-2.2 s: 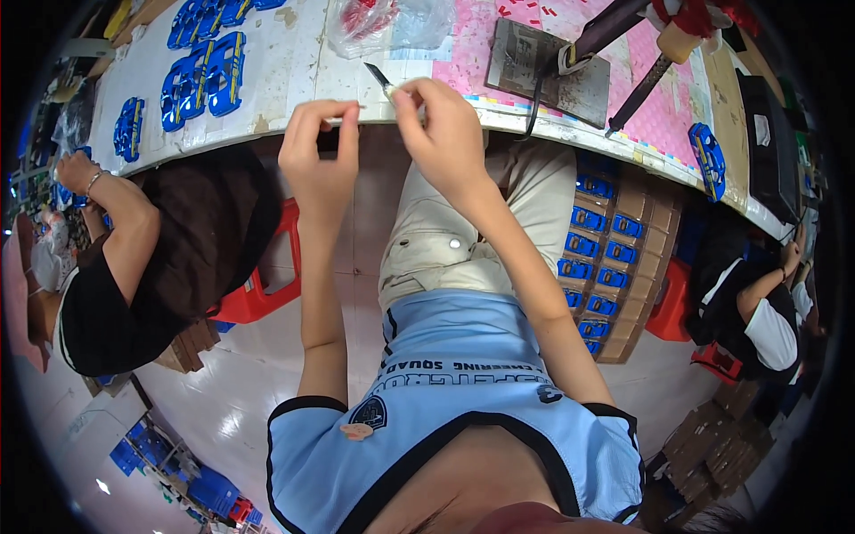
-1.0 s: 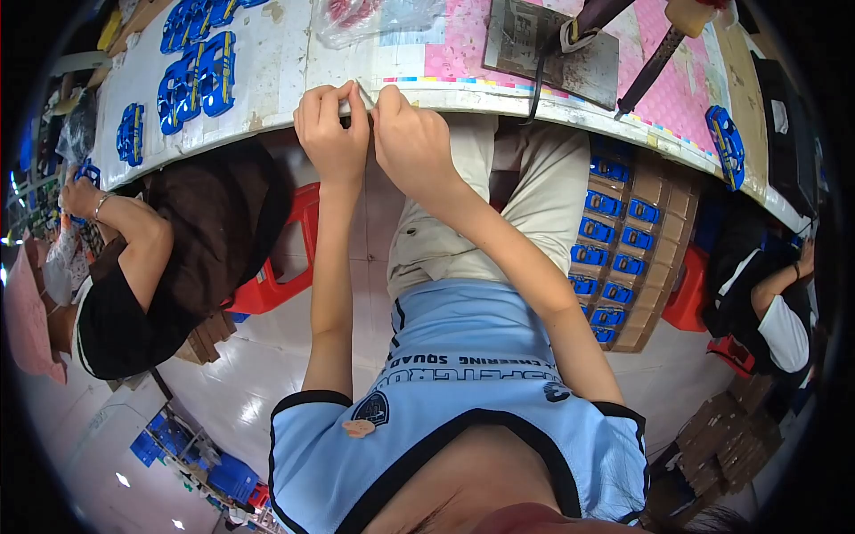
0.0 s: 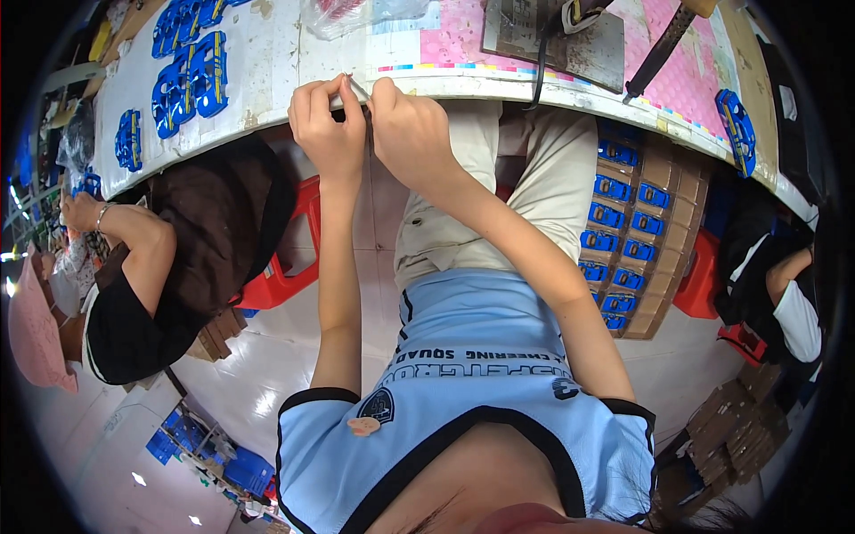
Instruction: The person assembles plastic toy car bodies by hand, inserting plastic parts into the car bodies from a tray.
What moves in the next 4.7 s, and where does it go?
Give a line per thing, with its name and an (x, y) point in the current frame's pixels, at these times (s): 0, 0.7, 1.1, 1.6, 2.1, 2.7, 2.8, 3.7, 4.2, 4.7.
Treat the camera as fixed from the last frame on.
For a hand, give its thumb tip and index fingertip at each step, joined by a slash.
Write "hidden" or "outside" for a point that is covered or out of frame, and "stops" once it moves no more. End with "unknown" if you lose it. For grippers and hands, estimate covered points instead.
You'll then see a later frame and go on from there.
small knife with taped handle: (363, 93) (359, 90) (358, 89) (361, 87) (356, 85) (366, 62) stops
small red plastic taillight: hidden hidden hidden hidden hidden hidden (338, 125) (638, 308) (615, 349) (592, 339)
blue toy car body: (736, 131) (736, 131) (736, 131) (736, 131) (736, 131) (736, 131) (736, 131) (631, 315) (615, 331) (626, 332)
left hand: (348, 84)/(343, 81) (346, 82)/(340, 84) (348, 82)/(340, 84) (347, 81)/(339, 84) (345, 81)/(338, 83) (315, 118)/(309, 116) (331, 133)/(324, 132) (611, 290)/(644, 304) (588, 334)/(612, 350) (584, 362)/(624, 330)
right hand: (370, 105)/(384, 107) (374, 114)/(378, 109) (364, 103)/(378, 107) (377, 109)/(380, 106) (378, 111)/(378, 107) (443, 214)/(448, 199) (545, 203)/(551, 200) (657, 337)/(612, 257) (654, 342)/(582, 277) (646, 330)/(576, 268)

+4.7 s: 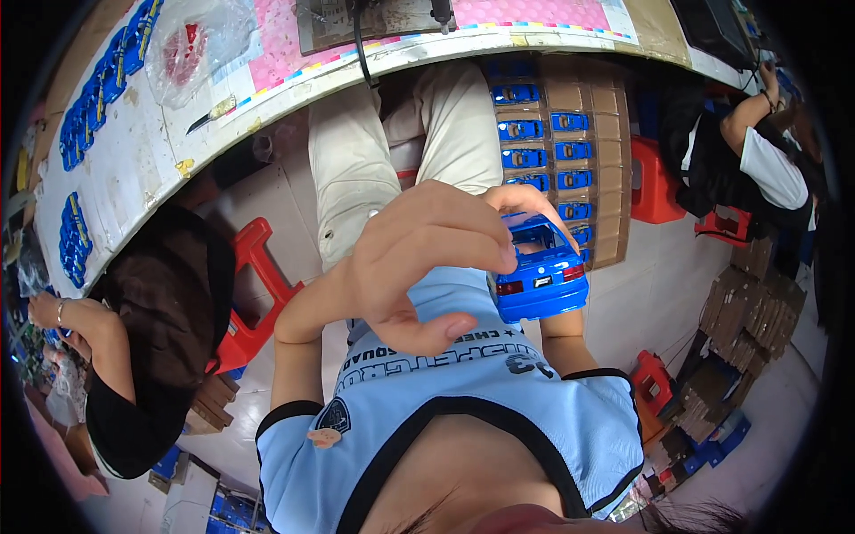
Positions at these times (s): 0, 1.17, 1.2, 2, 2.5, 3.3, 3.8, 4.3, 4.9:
blue toy car body: (538, 267) (493, 57) (496, 54) (517, 62) (522, 60) (522, 64) (522, 60) (513, 68) (262, 194)
left hand: (475, 319)/(504, 267) (429, 69)/(419, 56) (428, 66)/(420, 52) (404, 71)/(429, 43) (414, 67)/(436, 35) (413, 72)/(436, 37) (415, 61)/(437, 36) (410, 71)/(434, 46) (220, 208)/(248, 152)
right hand: (567, 256)/(470, 220) (496, 77)/(509, 46) (497, 72)/(511, 42) (491, 86)/(537, 20) (493, 84)/(544, 19) (492, 89)/(541, 25) (494, 85)/(544, 21) (486, 96)/(533, 31) (387, 283)/(393, 226)

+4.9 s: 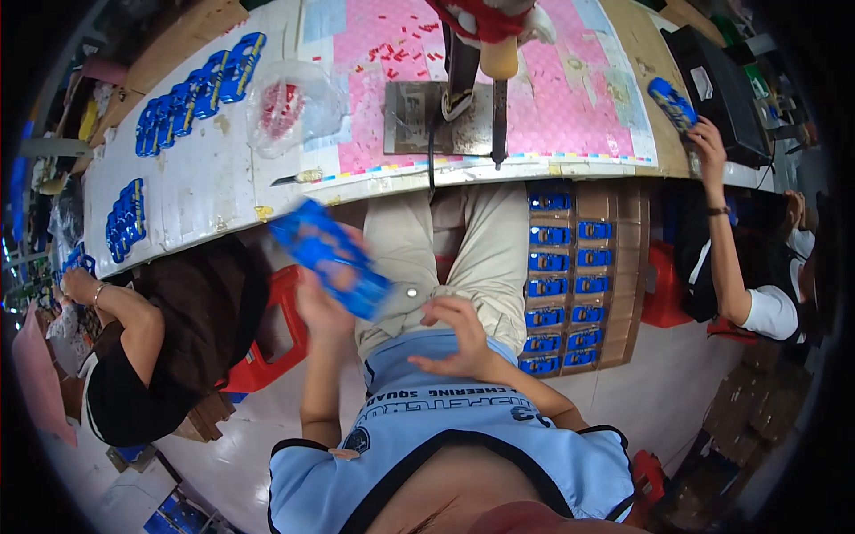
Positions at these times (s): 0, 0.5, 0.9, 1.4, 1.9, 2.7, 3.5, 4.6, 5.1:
blue toy car body: (329, 258) (178, 184) (184, 193) stops
blue toy car body: (672, 103) (672, 103) (661, 83) (676, 125) (684, 253) (501, 346) (500, 349) (487, 340) (491, 338)
small red plastic taillight: hidden hidden hidden hidden (287, 87) (504, 321) (506, 333) (497, 337) (496, 341)
left hand: (297, 261)/(325, 220) (192, 175)/(163, 176) (258, 153)/(256, 142) (283, 99)/(282, 92) (292, 97)/(287, 97) (490, 312)/(491, 316) (497, 326)/(492, 329) (488, 335)/(483, 324) (491, 350)/(491, 323)
right hand: (416, 353)/(431, 310) (591, 195)/(598, 186) (676, 92)/(672, 95) (698, 120)/(685, 120) (723, 264)/(707, 215) (509, 364)/(526, 305) (499, 369)/(530, 319) (498, 364)/(521, 319) (493, 368)/(512, 321)

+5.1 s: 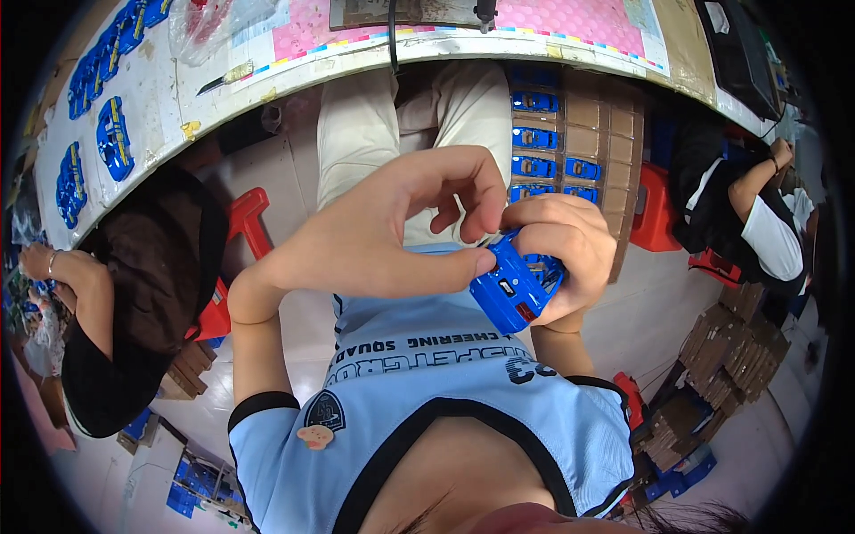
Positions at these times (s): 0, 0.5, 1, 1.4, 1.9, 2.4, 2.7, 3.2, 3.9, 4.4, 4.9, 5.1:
blue toy car body: (517, 282) (527, 286) (504, 239) (493, 133) (543, 52) (561, 58) (561, 60) (561, 61) (562, 61) (563, 65) (542, 92) (496, 165)
small red plastic taillight: (492, 263) (512, 271) hidden hidden hidden hidden hidden hidden hidden hidden hidden hidden
left hand: (485, 276)/(483, 236) (468, 297)/(506, 237) (476, 236)/(482, 190) (451, 117)/(424, 105) (471, 63)/(463, 51) (454, 61)/(470, 41) (456, 56)/(476, 37) (455, 58)/(477, 34) (464, 55)/(476, 33) (462, 61)/(477, 38) (448, 95)/(460, 72) (455, 159)/(469, 133)
right hand: (484, 297)/(512, 233) (491, 308)/(523, 242) (521, 251)/(493, 186) (584, 138)/(502, 111) (537, 68)/(547, 52) (532, 80)/(573, 52) (518, 80)/(586, 27) (517, 81)/(582, 29) (517, 81)/(585, 29) (519, 84)/(589, 33) (509, 118)/(568, 76) (471, 191)/(521, 153)

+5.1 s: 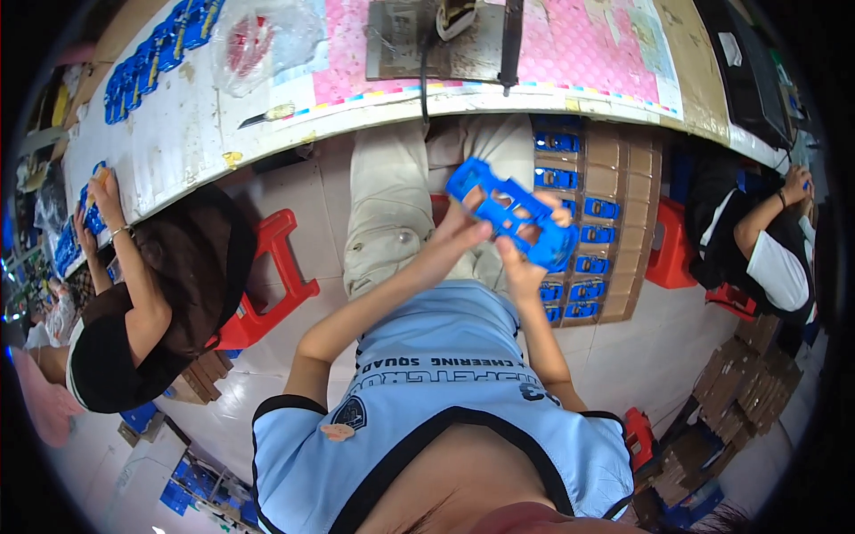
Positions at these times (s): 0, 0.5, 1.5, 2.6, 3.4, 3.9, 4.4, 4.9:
blue toy car body: (513, 214) (151, 115) (153, 124) stops
left hand: (475, 209)/(489, 182) (168, 107)/(138, 111) (255, 34)/(247, 35) (237, 31)/(235, 28) stops
right hand: (488, 238)/(536, 202) (391, 295)/(382, 267) (508, 159)/(505, 159) stops

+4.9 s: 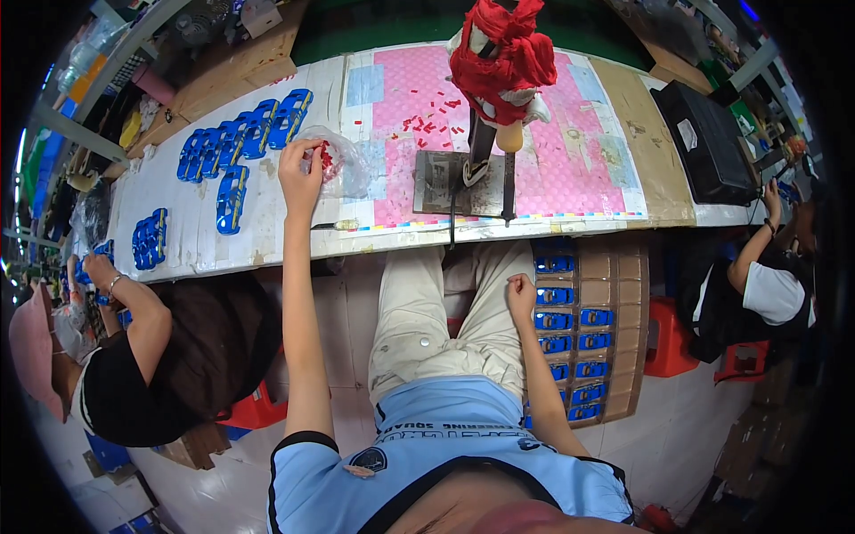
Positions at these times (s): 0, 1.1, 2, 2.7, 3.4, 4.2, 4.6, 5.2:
blue toy car body: (596, 318) (596, 318) (603, 323) (540, 362) (533, 369) (536, 365) (519, 330) (535, 235)
small red plastic taillight: (325, 143) hidden hidden (547, 341) (523, 345) hidden hidden hidden
left hand: (317, 150)/(318, 143) (307, 143)/(303, 137) (391, 246)/(383, 248) (540, 341)/(547, 334) (519, 347)/(519, 339) (511, 378)/(527, 336) (493, 314)/(485, 299) (488, 237)/(491, 228)

